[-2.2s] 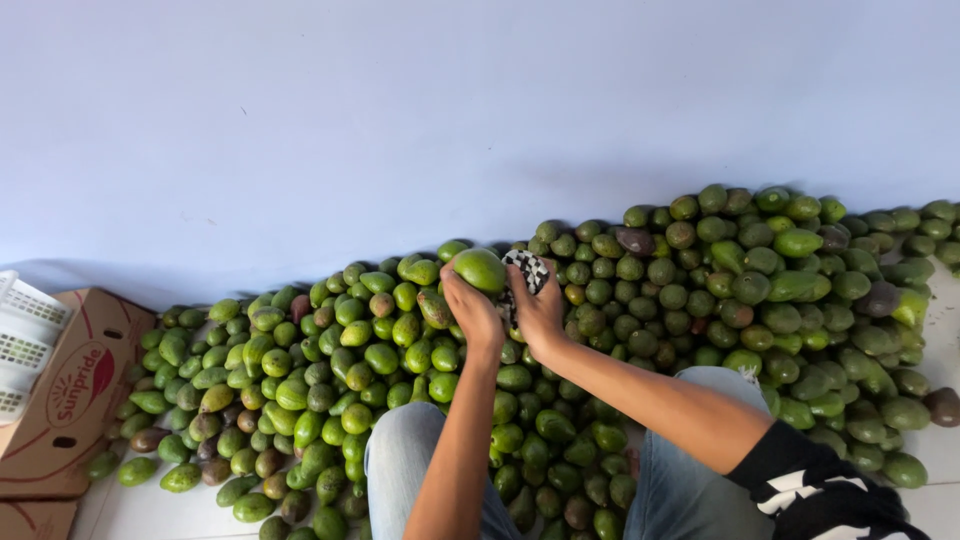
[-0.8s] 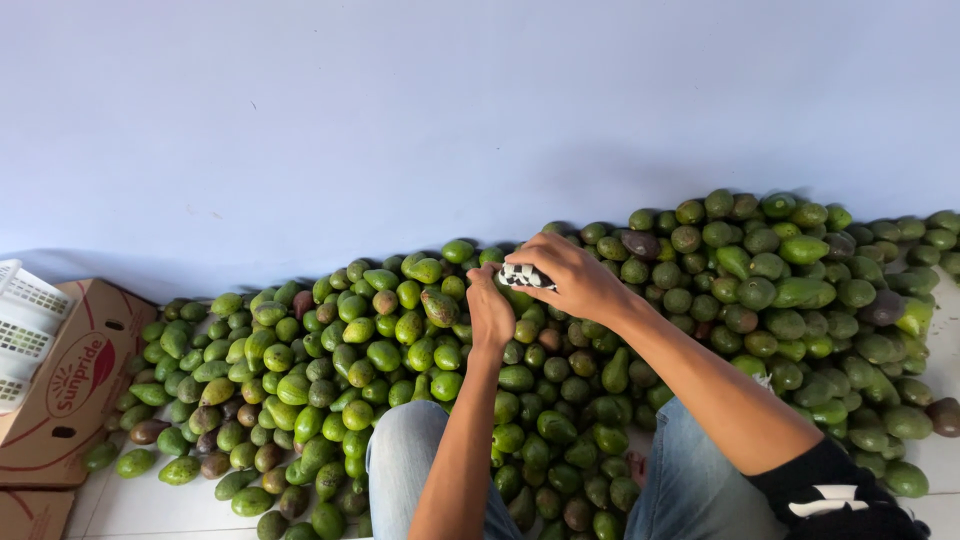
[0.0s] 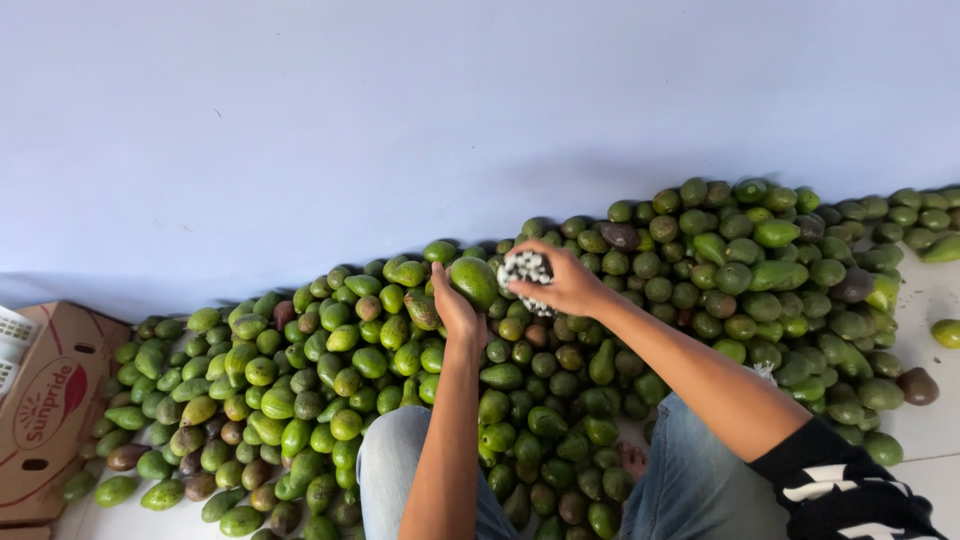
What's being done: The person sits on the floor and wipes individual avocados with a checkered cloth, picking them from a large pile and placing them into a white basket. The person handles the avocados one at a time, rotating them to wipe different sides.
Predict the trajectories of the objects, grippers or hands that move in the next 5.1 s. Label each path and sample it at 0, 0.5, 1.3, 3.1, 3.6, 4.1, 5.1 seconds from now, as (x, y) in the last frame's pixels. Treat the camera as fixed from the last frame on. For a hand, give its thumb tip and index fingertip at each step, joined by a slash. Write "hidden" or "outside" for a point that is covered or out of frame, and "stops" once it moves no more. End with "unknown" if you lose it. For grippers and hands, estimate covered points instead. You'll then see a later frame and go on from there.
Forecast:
black-and-white checkered cloth: (525, 276) (605, 236) (614, 261) (607, 281) stops
left hand: (436, 251)/(455, 257) (457, 256)/(460, 262) (458, 258)/(461, 263) unknown
right hand: (511, 289)/(508, 262) (603, 240)/(617, 221) (600, 293)/(608, 273) unknown

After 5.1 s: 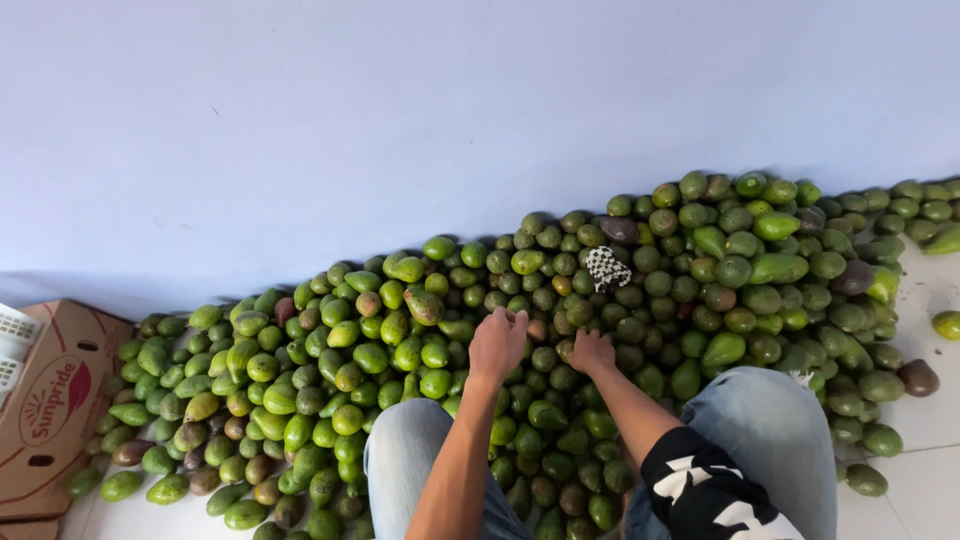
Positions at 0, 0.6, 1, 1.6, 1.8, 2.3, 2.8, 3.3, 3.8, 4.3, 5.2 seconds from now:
black-and-white checkered cloth: (606, 268) (606, 268) (606, 268) (606, 268) (606, 268) (605, 251) (600, 251) (518, 244) (521, 256) (519, 241) (507, 234)
dull dark green avocado: (545, 359) (545, 359) (539, 358) (507, 289) (503, 284) (488, 289) (476, 296) (480, 281) (496, 272) (483, 264) (486, 262)
left hand: (523, 314)/(517, 324) (510, 310)/(503, 319) (510, 312)/(503, 322) (526, 294)/(502, 266) (521, 287)/(496, 261) (498, 282)/(474, 272) (475, 287)/(469, 276) (479, 293)/(478, 260) (485, 275)/(478, 249) (454, 251)/(483, 240) (457, 255)/(484, 244)
right hand: (570, 350)/(583, 333) (558, 355)/(561, 335) (541, 370)/(537, 347) (506, 273)/(492, 282) (508, 255)/(491, 277) (585, 273)/(600, 261) (595, 267)/(609, 249) (534, 255)/(516, 221) (516, 243)/(521, 232) (514, 218)/(509, 202) (495, 235)/(489, 229)

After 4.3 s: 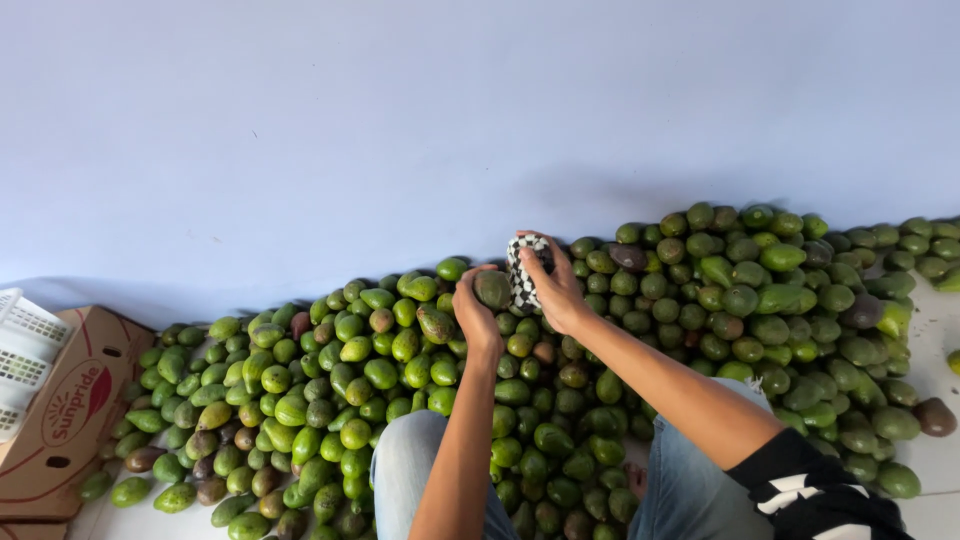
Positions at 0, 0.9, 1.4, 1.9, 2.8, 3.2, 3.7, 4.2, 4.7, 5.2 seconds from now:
black-and-white checkered cloth: (525, 267) (513, 259) (502, 277) (503, 281) (493, 309) (502, 292) (515, 278) (517, 284) (531, 273) (522, 270)
dull dark green avocado: (492, 289) (495, 287) (471, 288) (475, 286) (472, 291) (475, 293) (480, 291) (483, 289) (493, 292) (496, 297)
left hand: (465, 276)/(492, 266) (467, 279)/(493, 269) (448, 282)/(472, 268) (447, 283)/(470, 266) (448, 285)/(470, 273) (449, 289)/(472, 275) (451, 286)/(474, 270) (453, 285)/(476, 269) (459, 286)/(486, 270) (466, 290)/(492, 281)
right hand: (521, 246)/(517, 231) (503, 261)/(498, 255) (491, 276)/(484, 265) (494, 279)/(491, 262) (480, 317)/(477, 298) (491, 293)/(489, 276) (501, 275)/(500, 270) (500, 272)/(503, 272) (515, 265)/(515, 272) (507, 265)/(523, 259)

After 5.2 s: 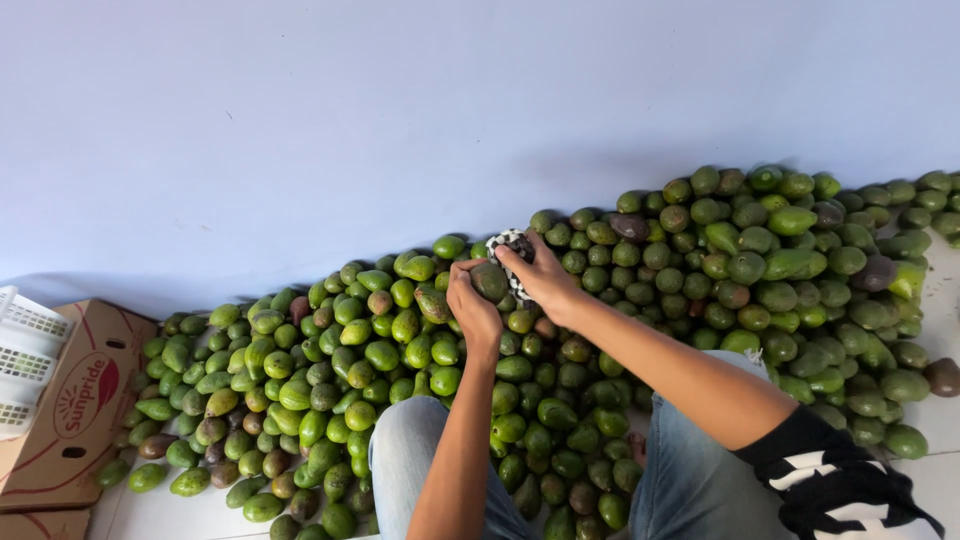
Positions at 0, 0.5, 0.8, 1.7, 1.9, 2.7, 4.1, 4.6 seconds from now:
black-and-white checkered cloth: (511, 255) (487, 284) (513, 273) (537, 228) (533, 233) (522, 226) (516, 236) (514, 233)
dull dark green avocado: (489, 280) (480, 288) (463, 281) (474, 274) (480, 270) (473, 248) (487, 255) (485, 253)
left hand: (456, 275)/(484, 264) (462, 277)/(488, 270) (438, 277)/(463, 262) (449, 264)/(470, 245) (449, 262)/(475, 246) (450, 231)/(469, 221) (452, 242)/(482, 229) (447, 246)/(476, 232)
right hand: (498, 247)/(516, 239) (491, 298)/(472, 271) (515, 283)/(505, 263) (524, 218)/(525, 220) (521, 221)/(524, 224) (510, 217)/(511, 216) (499, 228)/(505, 238) (497, 229)/(503, 228)

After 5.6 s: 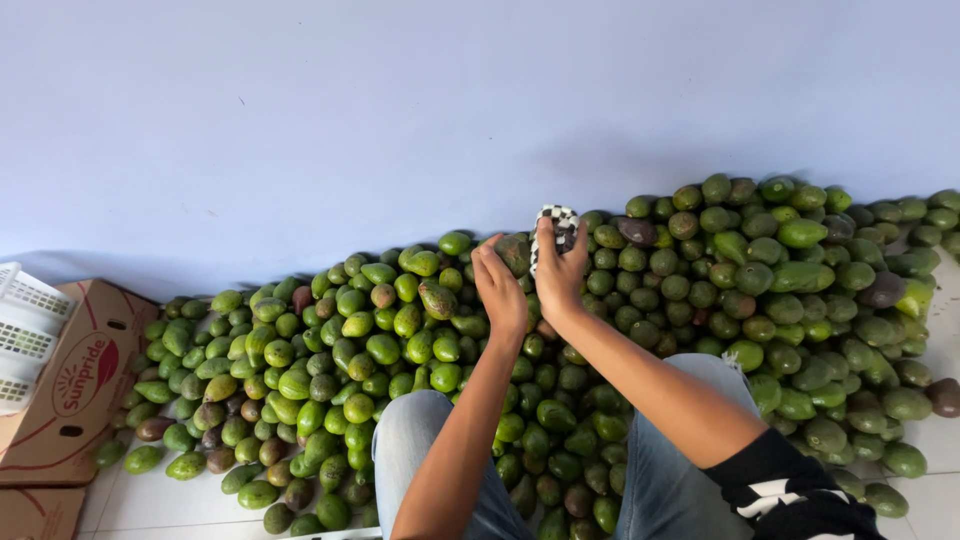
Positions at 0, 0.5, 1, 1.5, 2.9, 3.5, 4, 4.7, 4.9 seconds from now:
black-and-white checkered cloth: (555, 233) (562, 236) (541, 233) (535, 236) (530, 252) (539, 242) (524, 246) (536, 248) (549, 247)
dull dark green avocado: (513, 255) (515, 258) (506, 256) (501, 257) (493, 260) (504, 262) (512, 269) (500, 268) (513, 267)
left hand: (480, 250)/(498, 236) (485, 256)/(503, 244) (470, 253)/(492, 237) (464, 255)/(486, 239) (463, 252)/(486, 241) (470, 255)/(496, 245) (499, 263)/(521, 260) (473, 263)/(493, 249) (477, 269)/(501, 253)
right hand: (500, 247)/(510, 245) (502, 246)/(509, 245) (516, 232)/(523, 232) (515, 236)/(525, 229) (511, 243)/(517, 248) (512, 232)/(516, 241) (518, 259)/(518, 245) (513, 249)/(515, 241) (523, 242)/(519, 246)

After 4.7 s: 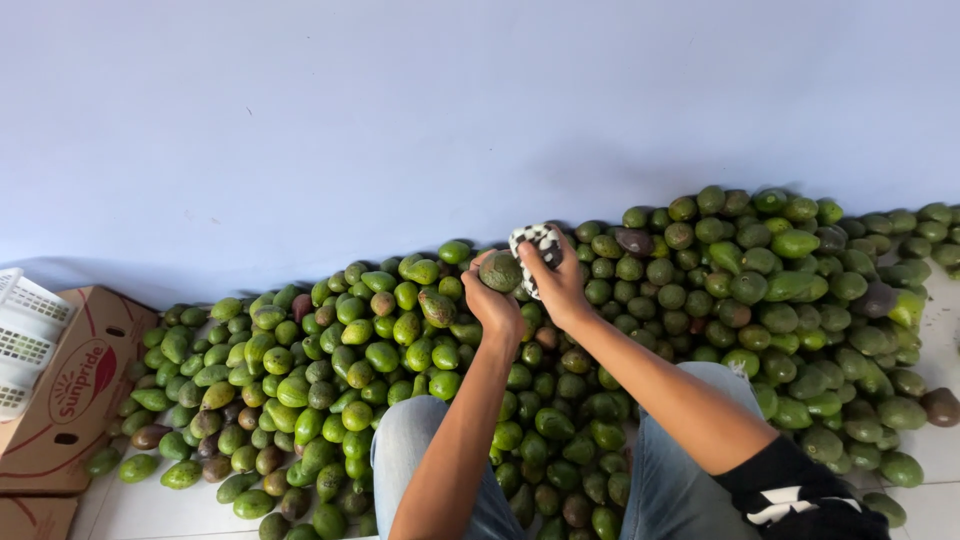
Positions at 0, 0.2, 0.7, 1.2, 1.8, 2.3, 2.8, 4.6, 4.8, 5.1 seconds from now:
black-and-white checkered cloth: (535, 251) (547, 251) (538, 286) (554, 264) (603, 233) (608, 274) (624, 288) stops
dull dark green avocado: (499, 272) (513, 270) (517, 260) (487, 267) (499, 276) (495, 278) (493, 276) hidden hidden hidden
left hand: (473, 267)/(493, 253) (478, 273)/(501, 257) (494, 256)/(509, 246) (457, 262)/(474, 256) (471, 272)/(482, 270) stops
right hand: (513, 252)/(515, 245) (522, 246)/(518, 250) (529, 250)/(523, 267) (540, 239)/(533, 253) (585, 240)/(617, 227) (609, 302)/(618, 284) (573, 289)/(578, 279) outside (334, 533)/(319, 539) (406, 348)/(397, 351)

